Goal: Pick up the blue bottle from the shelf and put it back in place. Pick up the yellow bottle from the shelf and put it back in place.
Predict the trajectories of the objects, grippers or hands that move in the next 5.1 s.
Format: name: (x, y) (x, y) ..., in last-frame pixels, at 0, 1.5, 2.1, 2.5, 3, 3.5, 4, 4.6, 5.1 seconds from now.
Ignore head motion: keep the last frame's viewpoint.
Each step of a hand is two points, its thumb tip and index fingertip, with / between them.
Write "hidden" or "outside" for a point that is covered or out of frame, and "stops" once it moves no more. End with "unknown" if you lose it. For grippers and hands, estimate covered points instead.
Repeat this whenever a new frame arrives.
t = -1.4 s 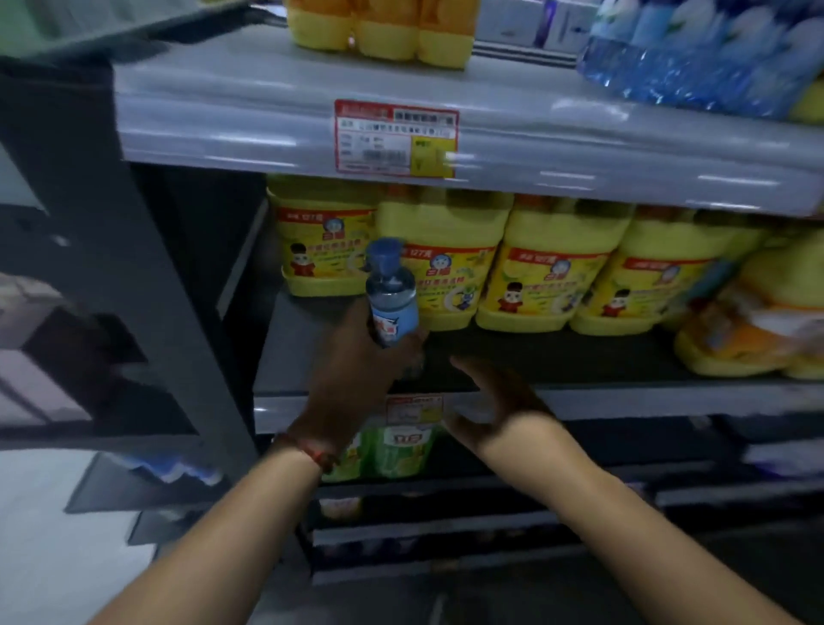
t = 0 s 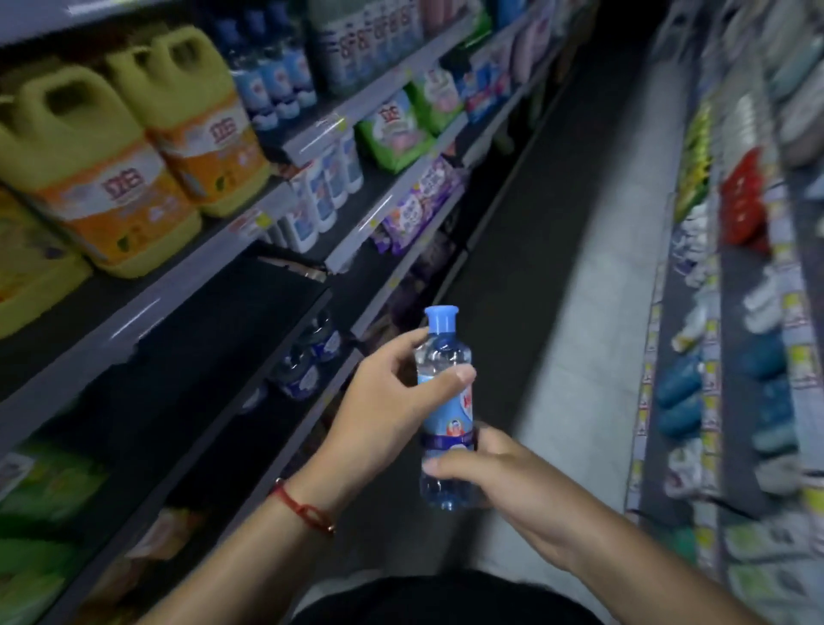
small blue dish soap bottle: (445, 410) (370, 63) (304, 47) (307, 50) (310, 39) (310, 39) hidden hidden hidden
left hand: (466, 372)/(464, 346) (365, 73)/(341, 69) (345, 122)/(309, 95) (347, 137)/(313, 123) (342, 100)/(288, 94) (105, 57)/outside unknown
right hand: (427, 469)/(415, 444) (375, 104)/(370, 94) (309, 83)/(304, 74) (312, 88)/(309, 76) (346, 76)/(323, 52) outside unknown

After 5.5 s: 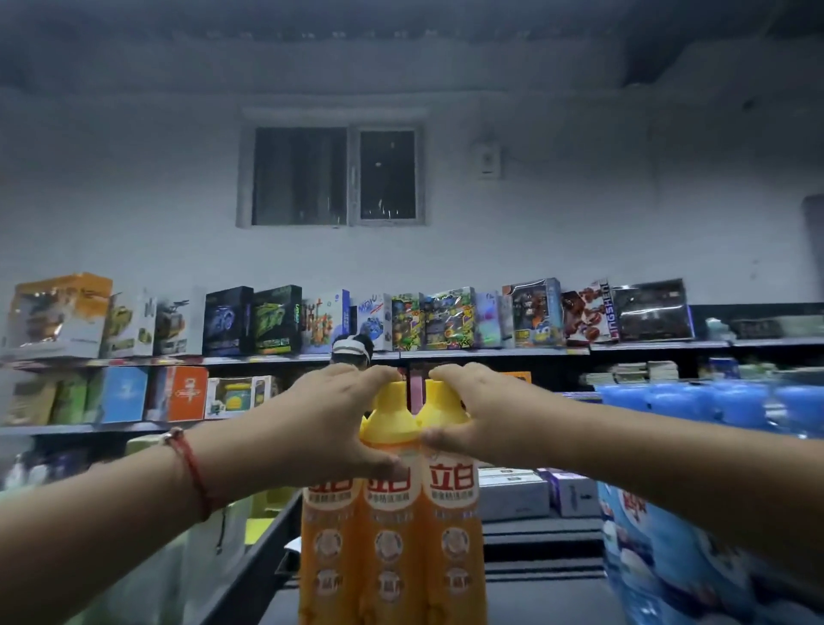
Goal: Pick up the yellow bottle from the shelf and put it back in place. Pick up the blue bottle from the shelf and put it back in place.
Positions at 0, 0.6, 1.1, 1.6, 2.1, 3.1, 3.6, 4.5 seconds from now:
orange bottle with yellow cap: (452, 513) (474, 522) (473, 522) (473, 522) (473, 522) (440, 515) (453, 514) (453, 514)
orange bottle with yellow cap: (331, 513) (337, 527) (333, 533) (327, 527) (325, 527) (334, 518) stops
left hand: (412, 469)/(406, 364) (410, 471)/(419, 385) (410, 472)/(399, 353) (366, 551)/(329, 469) (355, 540)/(304, 424) (344, 511)/(311, 400) (646, 515)/(575, 382) (762, 560)/(705, 426)
right hand: (414, 433)/(421, 363) (451, 441)/(445, 393) (392, 436)/(382, 347) (379, 444)/(365, 393) (393, 433)/(377, 359) (423, 467)/(392, 368) (705, 475)/(618, 369) (804, 429)/(752, 385)

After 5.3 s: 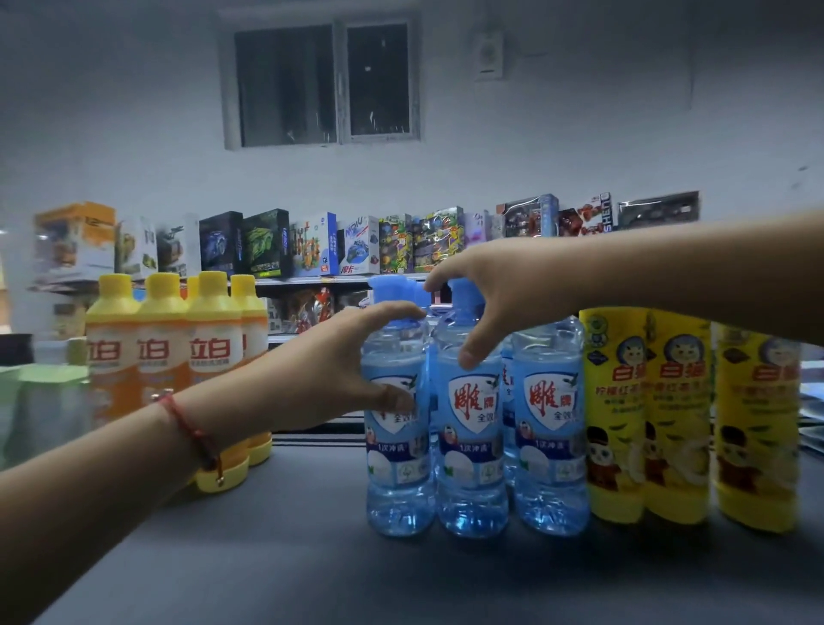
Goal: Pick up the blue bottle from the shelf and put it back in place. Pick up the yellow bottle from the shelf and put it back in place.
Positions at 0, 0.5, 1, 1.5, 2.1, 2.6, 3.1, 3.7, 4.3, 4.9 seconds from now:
yellow bottle with orange cap: (613, 397) (613, 397) (613, 397) (613, 397) (613, 397) (613, 397) (613, 397) (618, 394) (620, 394) (630, 393)
yellow bottle with orange cap: (757, 405) (757, 405) (757, 405) (757, 405) (757, 405) (757, 405) (757, 405) (757, 405) (756, 391) (733, 391)
left hand: (417, 407)/(433, 308) (416, 462)/(370, 333) (419, 444)/(370, 313) (435, 460)/(376, 306) (471, 501)/(473, 342) (582, 411)/(565, 285) (660, 347)/(645, 234) (647, 351)/(641, 238) (669, 339)/(653, 238) (678, 332)/(644, 242)
right hand: (456, 365)/(422, 286) (451, 366)/(428, 302) (515, 357)/(486, 269) (531, 360)/(498, 294) (536, 358)/(497, 287) (638, 362)/(597, 249) (660, 302)/(634, 212) (668, 308)/(636, 268) (767, 329)/(717, 285) (724, 323)/(705, 291)

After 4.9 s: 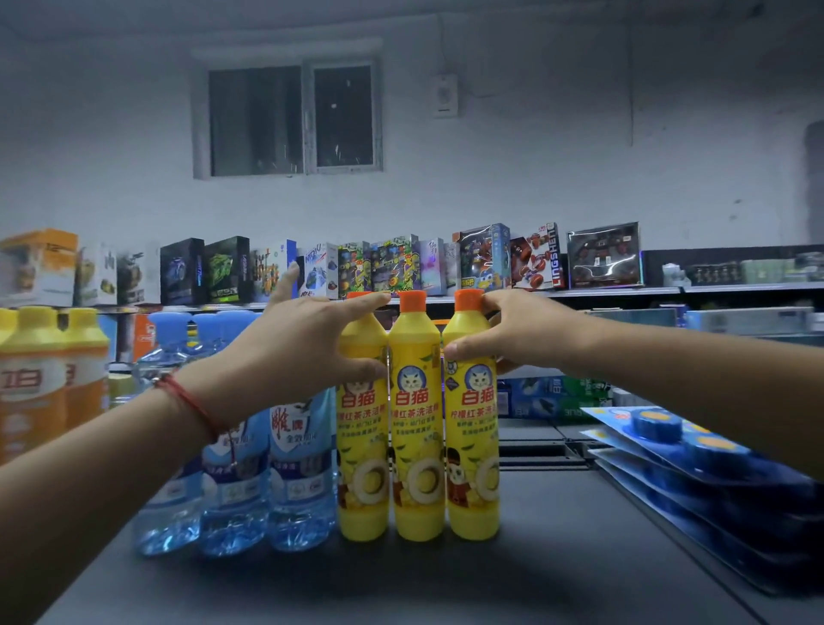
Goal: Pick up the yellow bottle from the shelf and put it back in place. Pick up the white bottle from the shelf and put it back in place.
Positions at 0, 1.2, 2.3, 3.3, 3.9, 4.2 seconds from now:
yellow bottle with orange cap: (363, 417) (348, 409) hidden hidden hidden hidden
left hand: (394, 363)/(392, 284) (487, 544)/(449, 442) outside outside outside outside
right hand: (443, 355)/(456, 326) (601, 542)/(579, 433) outside outside outside outside

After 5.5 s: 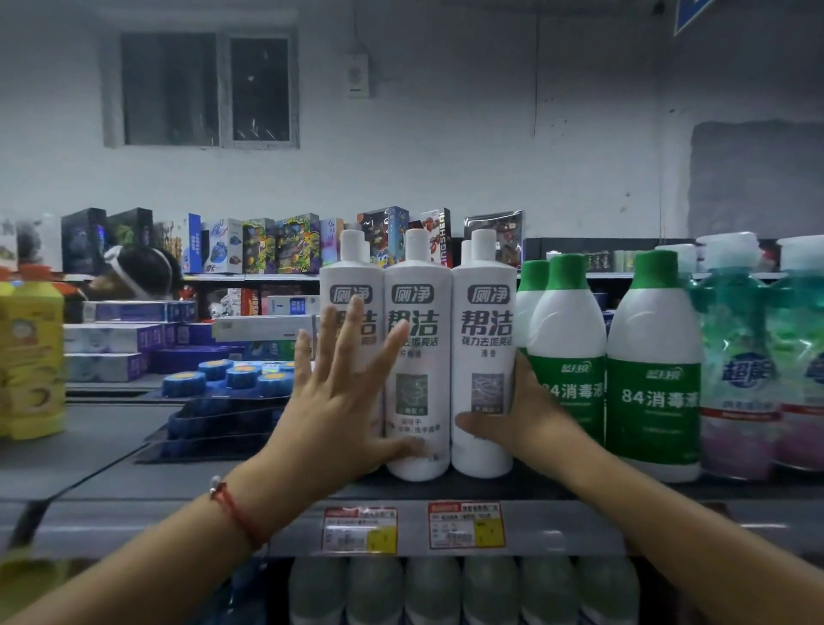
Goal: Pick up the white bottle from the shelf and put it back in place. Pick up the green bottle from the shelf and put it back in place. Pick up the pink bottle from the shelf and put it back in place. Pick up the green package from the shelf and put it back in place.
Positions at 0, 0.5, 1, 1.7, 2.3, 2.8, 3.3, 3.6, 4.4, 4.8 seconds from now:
left hand: (428, 448)/(395, 318) (442, 469)/(433, 369) (630, 302)/(606, 242) (614, 297)/(583, 274) (616, 314)/(590, 265) (721, 399)/(689, 309) (813, 382)/(773, 298) (793, 430)/(785, 317) (798, 434)/(787, 329) outside
right hand: (457, 422)/(483, 362) (471, 434)/(487, 377) (627, 264)/(681, 242) (625, 303)/(640, 292) (623, 296)/(643, 289) (784, 378)/(775, 305) outside (783, 331)/(783, 312) (808, 332)/(803, 325) outside

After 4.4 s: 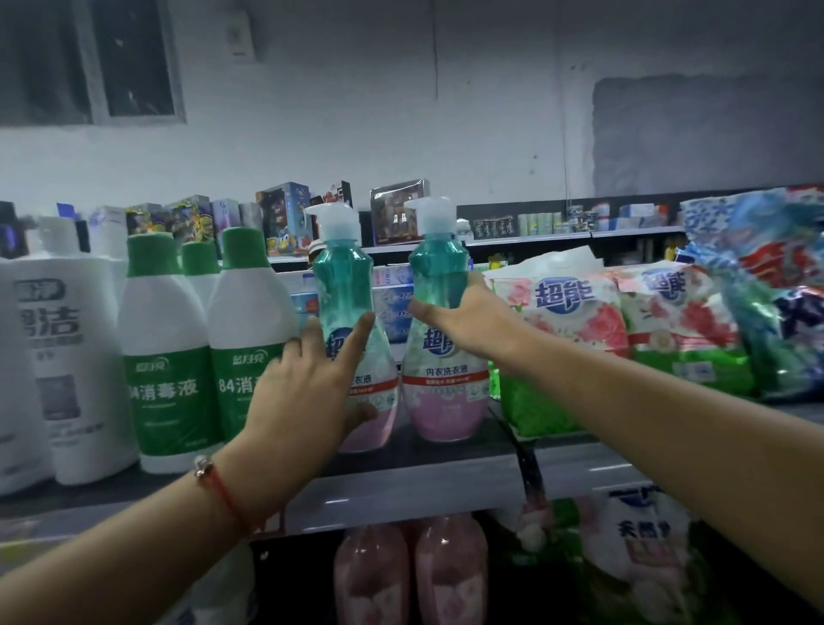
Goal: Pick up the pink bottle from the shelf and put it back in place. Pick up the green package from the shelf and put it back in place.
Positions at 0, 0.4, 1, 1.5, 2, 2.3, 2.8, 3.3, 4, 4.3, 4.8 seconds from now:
small pink bottle: (452, 575) (452, 575) (452, 575) (452, 575) (452, 575) (452, 575) (452, 575) (451, 567) (447, 564) (451, 562) (451, 558)
left hand: (385, 403)/(367, 299) (593, 405)/(589, 345) (613, 400)/(630, 341) (633, 406)/(608, 343) (610, 477)/(578, 398) outside/(470, 596) outside outside/(356, 593) outside/(357, 570) outside/(338, 564) (381, 622)/(339, 565)
right hand: (403, 299)/(438, 291) (566, 245)/(599, 258) (592, 247)/(595, 251) (638, 339)/(670, 298) (609, 386)/(621, 337) (524, 620)/(518, 513) outside/(444, 596) outside/(468, 582) (440, 624)/(471, 586) (439, 621)/(469, 583) (439, 617)/(470, 577)

